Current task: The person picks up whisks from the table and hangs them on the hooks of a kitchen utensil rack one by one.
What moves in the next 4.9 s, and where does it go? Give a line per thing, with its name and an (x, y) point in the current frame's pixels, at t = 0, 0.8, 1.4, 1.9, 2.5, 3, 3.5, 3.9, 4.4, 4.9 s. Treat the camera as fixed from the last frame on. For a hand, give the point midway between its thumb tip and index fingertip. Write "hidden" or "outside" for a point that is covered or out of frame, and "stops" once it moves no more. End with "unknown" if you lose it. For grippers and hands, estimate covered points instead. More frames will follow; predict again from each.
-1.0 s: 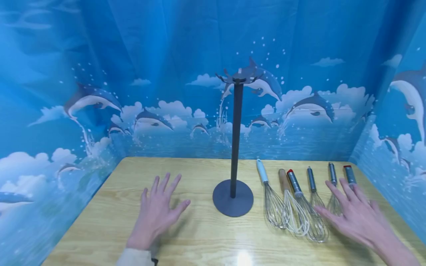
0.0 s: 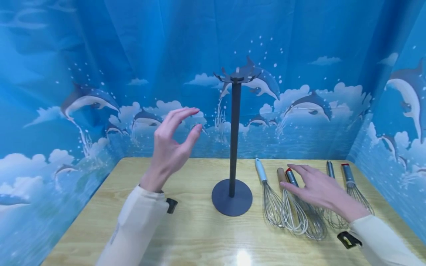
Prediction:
whisk with light blue handle: (268, 191) (268, 191) (268, 191) (268, 192) (268, 189) (266, 180) (267, 167) (269, 154) (272, 138) (271, 128)
left hand: (198, 118) (219, 86) (226, 79) (234, 77) stops
right hand: (284, 174) (265, 171) (261, 175) (262, 180) (263, 170) (263, 159) (267, 148) (270, 138) (274, 124) (273, 116)

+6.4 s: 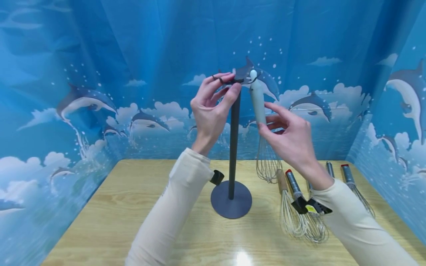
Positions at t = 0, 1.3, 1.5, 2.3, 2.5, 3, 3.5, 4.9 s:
whisk with light blue handle: (262, 126) (248, 124) (248, 124) (243, 122) (239, 118) stops
white whisk with wooden handle: (288, 204) (288, 204) (288, 204) (288, 204) (288, 204) (288, 204) (288, 204) (280, 202)
left hand: (235, 82) (237, 82) (238, 82) (239, 81) (241, 81) (230, 81) (217, 81) (227, 80)
right hand: (260, 113) (248, 115) (248, 115) (247, 117) (250, 119) (261, 128) (272, 139) (273, 185)

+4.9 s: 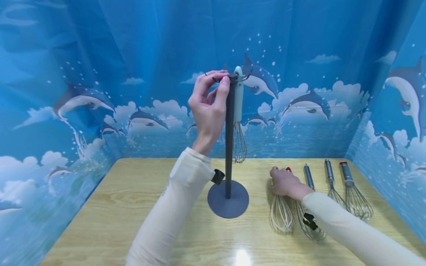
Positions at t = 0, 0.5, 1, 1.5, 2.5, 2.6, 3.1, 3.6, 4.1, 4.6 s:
white whisk with wooden handle: (279, 200) (277, 200) (276, 189) (273, 174) (277, 148) (278, 146) (278, 136) (278, 128) (273, 119) (268, 112)
right hand: (272, 183) (269, 185) (266, 172) (268, 155) (277, 130) (278, 127) (280, 119) (279, 112) (273, 103) (267, 95)

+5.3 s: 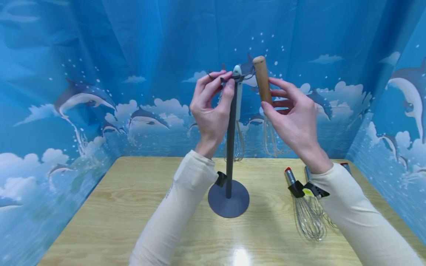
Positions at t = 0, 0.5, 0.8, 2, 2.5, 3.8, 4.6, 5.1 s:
white whisk with wooden handle: (268, 107) (265, 108) (264, 108) (261, 107) (260, 107) (254, 104) stops
right hand: (264, 90) (262, 92) (260, 93) (257, 95) (256, 96) (263, 99) (281, 124) (284, 149)

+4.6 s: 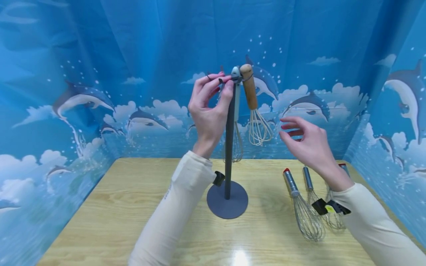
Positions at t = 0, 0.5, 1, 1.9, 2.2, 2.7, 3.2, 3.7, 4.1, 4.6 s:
steel whisk with red cap: (299, 203) (299, 203) (299, 203) (299, 203) (299, 203) (300, 201) (297, 192) (300, 176) (302, 165) (299, 153)
right hand: (279, 125) (282, 149) (284, 163) (284, 182) (286, 185) (284, 180) (284, 170) (294, 153) (301, 143) (304, 131)

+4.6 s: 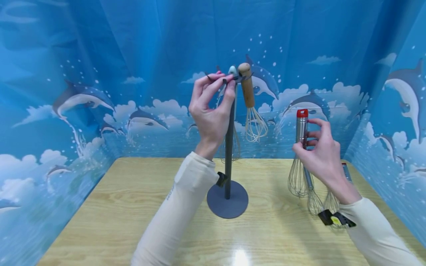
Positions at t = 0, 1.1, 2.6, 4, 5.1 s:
steel whisk with red cap: (300, 153) (290, 133) (270, 119) (276, 116) (256, 124)
right hand: (304, 131) (294, 109) (268, 95) (267, 87) (253, 99)

